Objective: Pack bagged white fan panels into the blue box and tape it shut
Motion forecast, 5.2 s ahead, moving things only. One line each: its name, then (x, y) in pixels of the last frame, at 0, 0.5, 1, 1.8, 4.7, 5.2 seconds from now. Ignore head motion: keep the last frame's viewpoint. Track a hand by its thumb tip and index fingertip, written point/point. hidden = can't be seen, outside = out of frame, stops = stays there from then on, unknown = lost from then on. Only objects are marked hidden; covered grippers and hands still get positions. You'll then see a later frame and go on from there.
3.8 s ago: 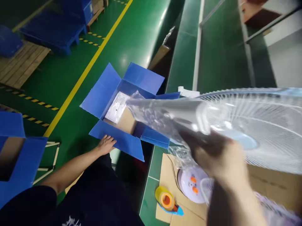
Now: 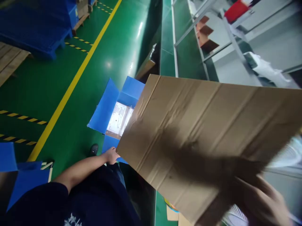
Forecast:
brown cardboard sheet: hidden (134, 122) (128, 121) (125, 118) stops
left hand: (117, 161)/(122, 157) (111, 168)/(122, 160) (111, 166)/(123, 158) (111, 159)/(121, 152) (110, 166)/(119, 155) (109, 164)/(118, 154)

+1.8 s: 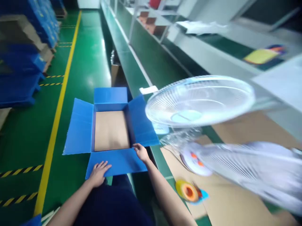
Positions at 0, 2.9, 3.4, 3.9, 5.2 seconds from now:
left hand: (101, 179)/(111, 166) (100, 189)/(110, 171) (98, 187)/(109, 170) (101, 169)/(108, 161) unknown

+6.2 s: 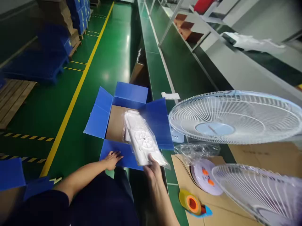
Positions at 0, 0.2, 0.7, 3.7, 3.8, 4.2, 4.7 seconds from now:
bagged white fan panel: (143, 138) (130, 121) (121, 119) (108, 128) (108, 128) hidden hidden
brown cardboard sheet: hidden hidden hidden hidden (161, 143) (133, 131) (128, 126)
left hand: (115, 168)/(123, 157) (114, 171)/(123, 159) (116, 171)/(123, 158) (112, 167)/(119, 157) (112, 168)/(119, 157) (111, 173)/(118, 161) (107, 174)/(119, 161)
right hand: (144, 149)/(144, 145) (127, 133)/(126, 131) (110, 127)/(108, 129) unknown

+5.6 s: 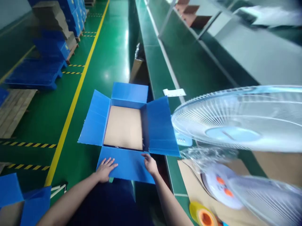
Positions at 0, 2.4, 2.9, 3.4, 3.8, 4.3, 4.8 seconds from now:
bagged white fan panel: hidden hidden (141, 135) (119, 125) (117, 126) stops
left hand: (108, 179)/(117, 165) (113, 174)/(119, 161) (115, 180)/(121, 164) (116, 189)/(122, 169) (115, 189)/(122, 169) (114, 182)/(122, 165) (115, 165)/(118, 155)

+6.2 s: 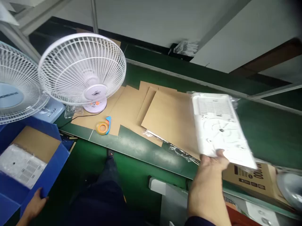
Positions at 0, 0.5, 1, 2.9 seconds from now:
bagged white fan panel: (220, 129) (115, 148) outside (23, 151)

